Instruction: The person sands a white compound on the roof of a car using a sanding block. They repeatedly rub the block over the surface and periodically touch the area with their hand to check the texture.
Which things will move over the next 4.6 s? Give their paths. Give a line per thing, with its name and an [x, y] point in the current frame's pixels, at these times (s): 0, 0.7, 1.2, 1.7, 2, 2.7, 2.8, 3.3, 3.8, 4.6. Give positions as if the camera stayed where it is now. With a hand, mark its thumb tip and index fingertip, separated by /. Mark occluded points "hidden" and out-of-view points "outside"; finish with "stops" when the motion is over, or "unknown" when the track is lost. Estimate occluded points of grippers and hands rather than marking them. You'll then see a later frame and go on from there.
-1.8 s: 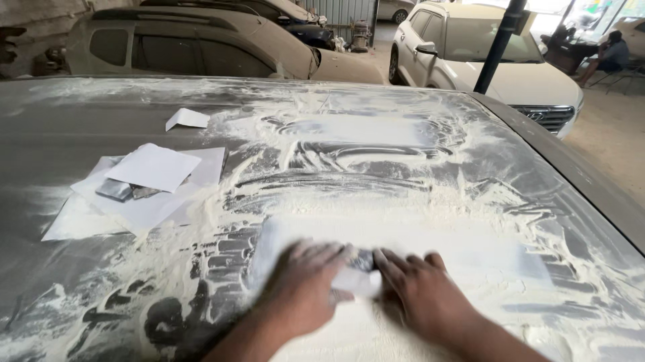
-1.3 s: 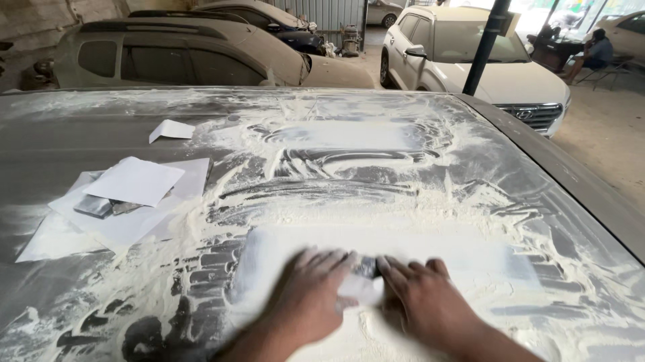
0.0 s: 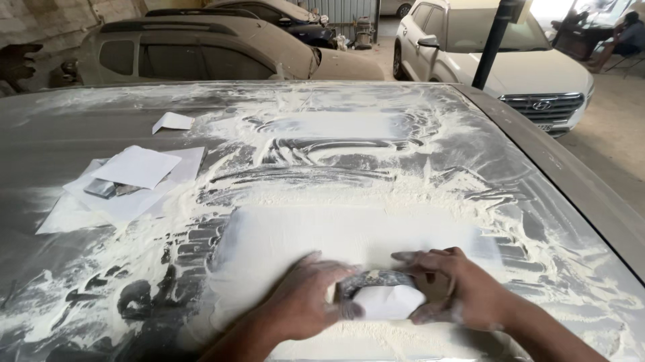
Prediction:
sanding block wrapped in white sandpaper: [384, 295] [470, 234] [481, 229] [465, 220] [463, 221] [475, 221] [476, 218] [480, 216] [477, 216] [472, 217]
left hand: [353, 317]/[345, 278] [430, 265]/[388, 220] [442, 282]/[408, 232] [251, 230]/[207, 211] [340, 236]/[295, 211] [449, 265]/[410, 223] [410, 250]/[374, 214] [262, 238]/[221, 215] [281, 291]/[223, 265] [494, 338]/[454, 274]
right hand: [415, 322]/[406, 268] [479, 265]/[506, 231] [475, 247]/[501, 212] [462, 226]/[481, 205] [462, 223]/[480, 207] [475, 224]/[490, 205] [468, 224]/[488, 210] [472, 216]/[496, 209] [470, 215]/[499, 205] [465, 217]/[482, 205]

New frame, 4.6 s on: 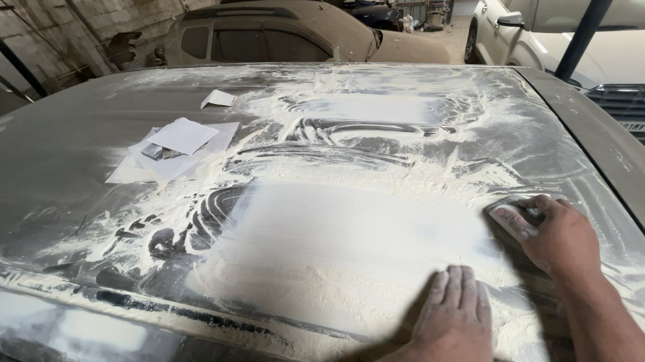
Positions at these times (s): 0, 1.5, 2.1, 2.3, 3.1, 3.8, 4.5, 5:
sanding block wrapped in white sandpaper: [514, 218] [504, 216] [301, 228] [302, 231] [301, 225] [302, 224] [303, 227] [286, 229]
left hand: [514, 351]/[479, 276] [453, 314]/[425, 247] [228, 190]/[225, 189] [257, 182]/[251, 178] [271, 180]/[269, 181] [273, 181]/[272, 183] [272, 178]/[272, 180] [267, 174]/[266, 178]
right hand: [503, 217]/[529, 205] [493, 223]/[516, 200] [296, 227]/[301, 217] [294, 228]/[298, 220] [292, 233]/[289, 212] [298, 229]/[288, 220] [300, 226]/[297, 219] [275, 218]/[280, 218]

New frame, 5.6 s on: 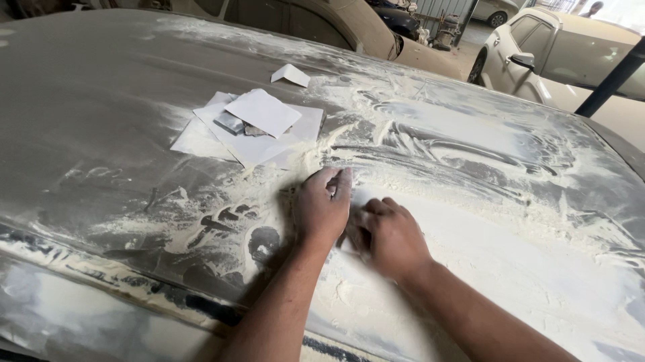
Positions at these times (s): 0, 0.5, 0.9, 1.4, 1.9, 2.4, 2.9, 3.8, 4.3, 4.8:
sanding block wrapped in white sandpaper: [359, 231] [354, 216] [352, 217] [370, 209] [370, 218] [375, 235] [380, 235] [384, 222] [380, 243] [379, 224]
left hand: [352, 171]/[346, 176] [340, 165]/[332, 171] [341, 168]/[337, 175] [370, 182]/[359, 178] [367, 207]/[360, 213] [370, 211]/[364, 214] [374, 216]/[367, 217] [379, 213]/[373, 213] [373, 214]/[366, 220] [373, 214]/[363, 222]
right hand: [353, 228]/[357, 218] [347, 230]/[354, 223] [344, 228]/[352, 220] [367, 203]/[369, 190] [379, 213]/[385, 221] [383, 214]/[387, 222] [386, 212]/[389, 218] [390, 211]/[398, 222] [387, 214]/[390, 221] [387, 213]/[392, 220]

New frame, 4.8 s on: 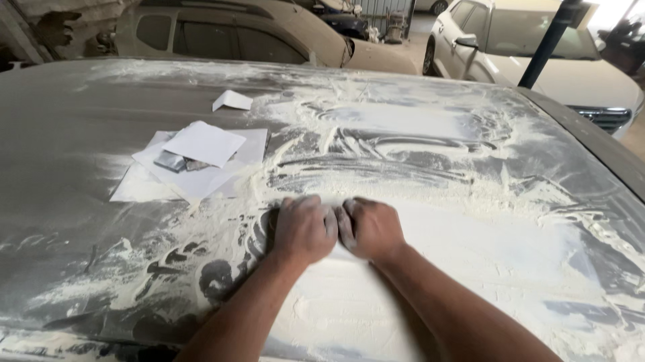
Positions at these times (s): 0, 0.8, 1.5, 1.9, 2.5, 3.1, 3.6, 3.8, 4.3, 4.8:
sanding block wrapped in white sandpaper: [338, 228] [349, 229] [365, 233] [369, 232] [376, 253] [373, 234] [376, 250] [390, 254] [512, 248] [584, 250]
left hand: [330, 220]/[324, 230] [341, 220]/[335, 224] [357, 223]/[351, 229] [362, 220]/[357, 222] [367, 220]/[361, 226] [366, 222]/[359, 224] [369, 227]/[363, 234] [373, 248]/[367, 236] [381, 259]/[339, 218] [584, 326]/[539, 258]
right hand: [342, 217]/[349, 222] [354, 216]/[362, 222] [370, 223]/[375, 225] [376, 223]/[380, 225] [378, 224]/[382, 228] [380, 225]/[385, 230] [382, 228]/[384, 232] [385, 274]/[392, 241] [516, 271]/[535, 250] [580, 265]/[610, 257]

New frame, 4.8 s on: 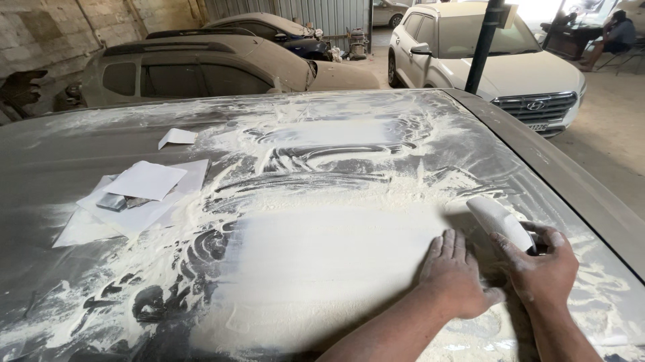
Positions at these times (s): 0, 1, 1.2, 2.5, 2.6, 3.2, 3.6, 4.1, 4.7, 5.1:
sanding block wrapped in white sandpaper: [502, 225] [507, 226] [508, 227] [516, 228] [516, 229] [525, 235] [536, 235] [538, 231] [310, 272] [305, 266]
left hand: [506, 294]/[466, 239] [354, 241]/[320, 213] [437, 246]/[402, 211] [365, 293]/[352, 241] [398, 299]/[388, 243] [424, 305]/[431, 252] [341, 313]/[354, 260] [270, 321]/[284, 266] [317, 269]/[306, 254] [303, 250]/[297, 251]
right hand: [499, 240]/[524, 229] [503, 235]/[530, 229] [504, 240]/[531, 233] [511, 238]/[538, 235] [511, 240]/[539, 238] [521, 247]/[548, 241] [530, 246]/[562, 242] [539, 241]/[568, 238] [304, 294]/[308, 259] [306, 279]/[310, 251]

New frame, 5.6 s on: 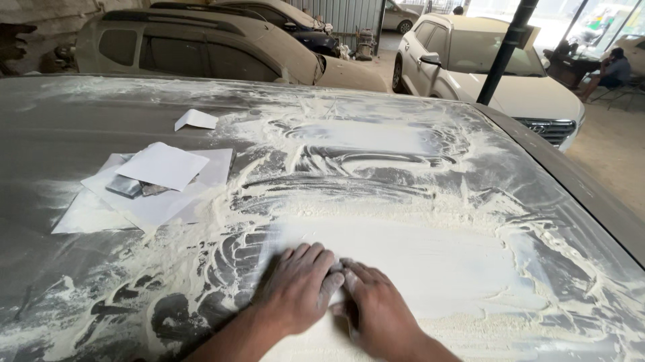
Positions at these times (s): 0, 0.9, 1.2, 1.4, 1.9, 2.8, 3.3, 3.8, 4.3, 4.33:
sanding block wrapped in white sandpaper: [339, 286] [335, 290] [323, 233] [335, 281] [343, 284] [357, 240] [363, 242] [362, 247] [354, 252] [354, 268]
left hand: [339, 273]/[327, 273] [337, 276]/[325, 275] [327, 215]/[318, 215] [346, 269]/[332, 271] [347, 271]/[333, 267] [364, 223]/[351, 223] [371, 227]/[356, 227] [365, 233]/[354, 230] [361, 235]/[347, 238] [364, 251]/[348, 251]
right hand: [344, 307]/[344, 275] [332, 312]/[341, 282] [328, 252]/[337, 245] [330, 309]/[336, 275] [342, 305]/[352, 288] [360, 257]/[366, 255] [367, 265]/[371, 258] [368, 268]/[375, 264] [357, 274]/[361, 258] [356, 288]/[362, 268]

